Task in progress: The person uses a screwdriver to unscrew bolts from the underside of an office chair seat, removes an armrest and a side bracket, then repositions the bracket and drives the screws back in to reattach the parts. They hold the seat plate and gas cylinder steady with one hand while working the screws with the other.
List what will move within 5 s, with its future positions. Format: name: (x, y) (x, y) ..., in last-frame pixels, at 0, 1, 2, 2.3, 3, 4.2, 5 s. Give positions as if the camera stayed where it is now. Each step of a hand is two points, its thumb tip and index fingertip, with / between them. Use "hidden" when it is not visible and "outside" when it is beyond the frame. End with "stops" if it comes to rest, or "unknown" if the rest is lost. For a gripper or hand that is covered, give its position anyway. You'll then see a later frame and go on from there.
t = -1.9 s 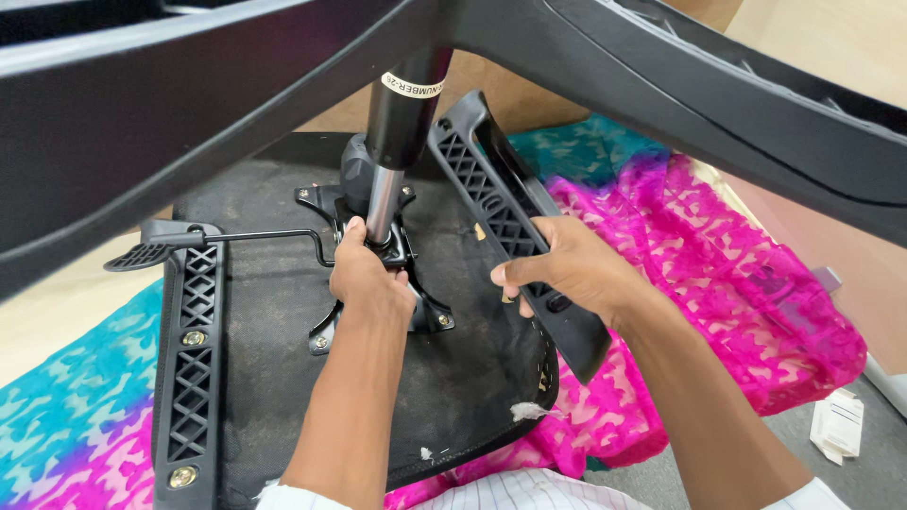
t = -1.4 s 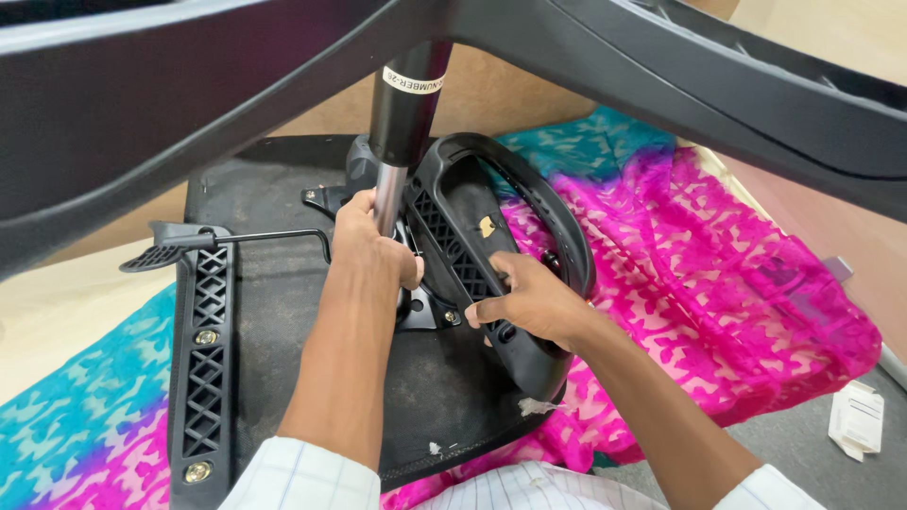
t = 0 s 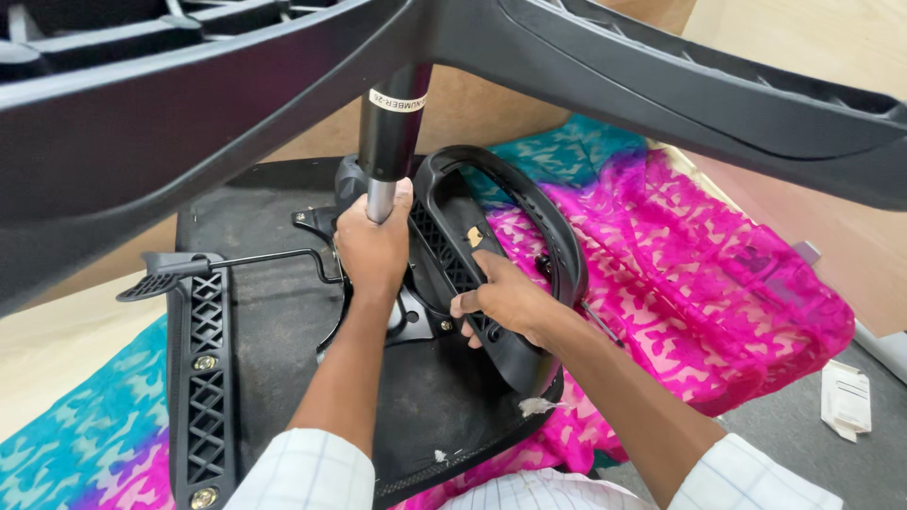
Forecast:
black office chair: (368, 315) (380, 317) (413, 294) (424, 289) (410, 306) (402, 316) (407, 312)
black plastic armrest with lattice bracket: (475, 269) (607, 222) (567, 265) (583, 267) (576, 279) (566, 290) (565, 272)
left hand: (408, 181)/(397, 212) (377, 152)/(376, 192) (352, 125)/(346, 159) (351, 124)/(345, 160) (357, 116)/(348, 155) (379, 209)/(351, 213) (184, 401)/(187, 407)
right hand: (454, 305)/(456, 285) (594, 271)/(594, 233) (596, 253)/(581, 234) (585, 249)/(555, 247) (569, 267)/(556, 274) (555, 278)/(541, 280) (549, 272)/(541, 274)

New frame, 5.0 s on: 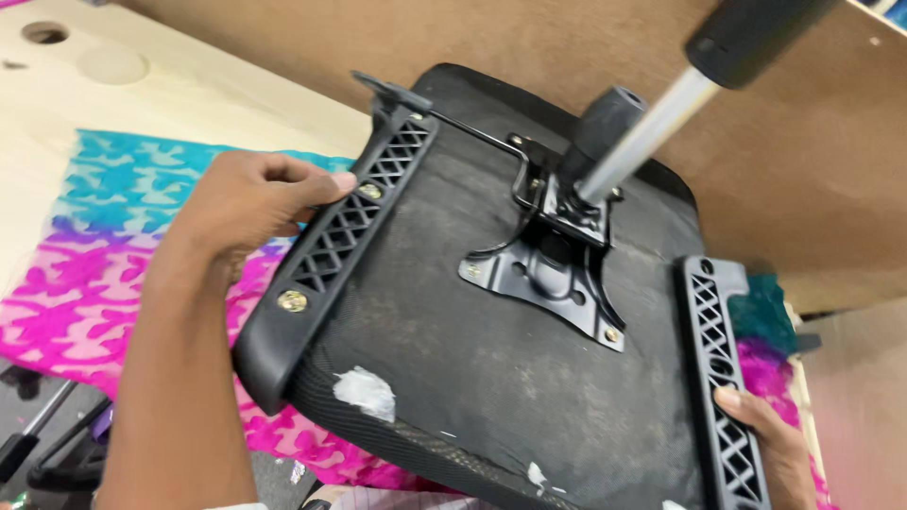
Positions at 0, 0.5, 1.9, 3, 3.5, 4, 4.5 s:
black office chair: (524, 290) (570, 288) (587, 248) (579, 247) (575, 239) (582, 239) (572, 241)
black plastic armrest with lattice bracket: (724, 390) (753, 368) (778, 326) (775, 327) (773, 318) (783, 317) (777, 328)
left hand: (344, 184)/(332, 195) (271, 250)/(250, 260) (264, 321)/(257, 310) (268, 300)/(271, 290) (271, 291)/(270, 289) (275, 303)/(260, 314) (276, 317)/(259, 320)
right hand: (709, 374)/(689, 369) (713, 346)/(697, 345) (786, 347)/(770, 345) (773, 342)/(762, 329) (766, 331)/(754, 310) (783, 335)/(772, 322) (781, 340)/(769, 321)

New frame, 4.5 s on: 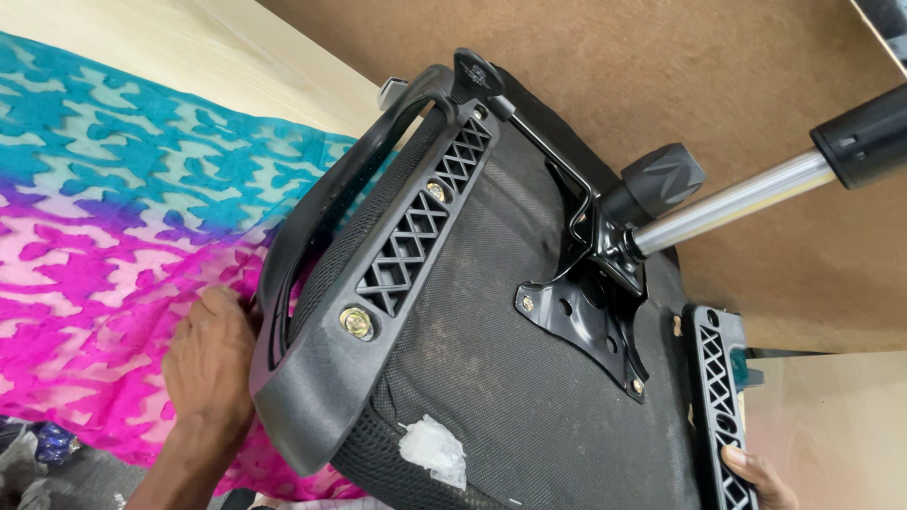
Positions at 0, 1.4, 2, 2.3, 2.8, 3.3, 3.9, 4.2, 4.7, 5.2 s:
black office chair: (556, 297) (521, 305) (517, 297) (518, 302) (517, 310) (515, 315) (557, 326) (564, 331) (595, 333) (616, 337)
black plastic armrest with lattice bracket: (726, 428) (696, 453) (699, 447) (698, 451) (700, 461) (698, 469) (712, 486) (705, 491) (742, 506) outside
left hand: (248, 315)/(226, 315) (258, 308)/(255, 278) (294, 354)/(289, 345) (294, 354)/(291, 336) (302, 490)/(293, 505) (611, 337)/(588, 310) (750, 237)/(689, 247) (734, 230)/(693, 240) (753, 213)/(726, 222) (755, 207)/(740, 211)
right hand: (731, 442)/(717, 419) (689, 440)/(672, 436) (691, 432)/(672, 426) (690, 439)/(670, 433) (690, 444)/(667, 429) (689, 452)/(664, 440) (698, 467)/(663, 437) (691, 466)/(657, 448) (737, 463)/(722, 458) (785, 463)/(758, 459)

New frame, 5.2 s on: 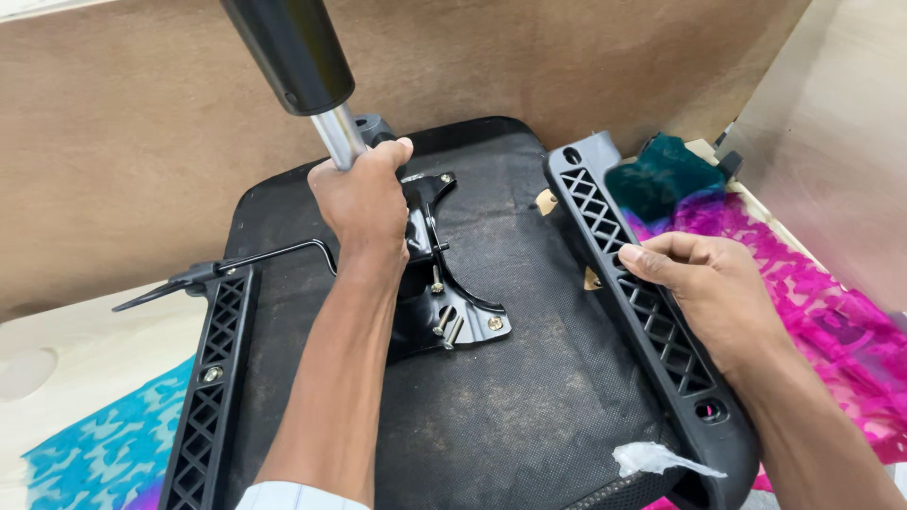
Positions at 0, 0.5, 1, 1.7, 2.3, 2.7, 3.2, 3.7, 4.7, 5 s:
black plastic armrest with lattice bracket: (646, 300) (638, 309) (634, 307) (626, 310) (622, 313) stops
red and black screwdriver: hidden hidden hidden hidden hidden hidden (760, 304) (538, 279) (515, 278) (515, 278)
left hand: (398, 143)/(386, 163) (401, 138)/(377, 164) (408, 136)/(385, 161) (405, 142)/(379, 165) (402, 145)/(375, 169) (402, 149)/(374, 171) (403, 154)/(375, 176) (408, 155)/(386, 177) (396, 156)/(369, 181) (397, 158)/(370, 185)
right hand: (630, 256)/(622, 266) (647, 266)/(641, 256) (789, 428)/(727, 398) (673, 408)/(680, 389) (698, 410)/(705, 390) (729, 403)/(734, 392) (814, 382)/(826, 379) (544, 328)/(563, 344) (620, 289)/(621, 299) (617, 278)/(620, 271)

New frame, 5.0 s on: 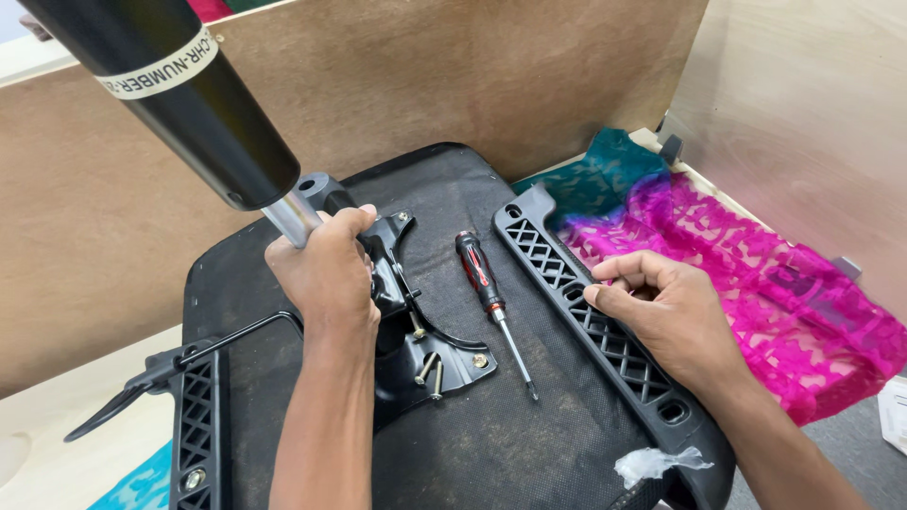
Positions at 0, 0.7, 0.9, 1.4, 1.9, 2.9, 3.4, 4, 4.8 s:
black office chair: (400, 360) (398, 362) (397, 357) (409, 354) (406, 352) (409, 353) (409, 357) (407, 362) (413, 383)
black plastic armrest with lattice bracket: (599, 323) (599, 321) (600, 322) (598, 325) (617, 317) stops
right hand: (591, 290)/(592, 282) (630, 312)/(628, 313) (644, 310)/(636, 308) (557, 285)/(583, 284) (560, 295)/(596, 269) (556, 286)/(591, 264) (545, 286)/(586, 264) (502, 264)/(512, 265) (470, 410)/(447, 397)

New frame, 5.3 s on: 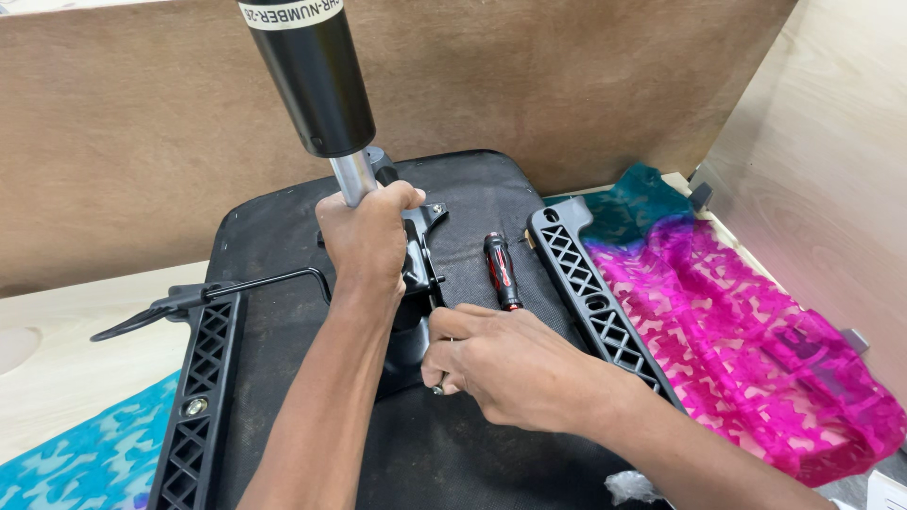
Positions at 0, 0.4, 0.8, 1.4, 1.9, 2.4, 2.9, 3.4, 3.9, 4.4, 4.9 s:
black office chair: (408, 354) (405, 357) (401, 350) (404, 342) stops
metal bolt: (438, 388) (419, 385) (449, 320) (660, 398) (674, 423) (675, 429) (666, 430) (661, 425) hidden hidden hidden
right hand: (451, 385)/(443, 382) (422, 387)/(421, 384) (453, 332)/(439, 306) (676, 400)/(664, 380) (686, 434)/(684, 413) (695, 442)/(703, 431) (681, 451)/(685, 450) (678, 445)/(656, 426) (653, 429)/(656, 419) (664, 444)/(652, 423) (661, 439)/(659, 417)

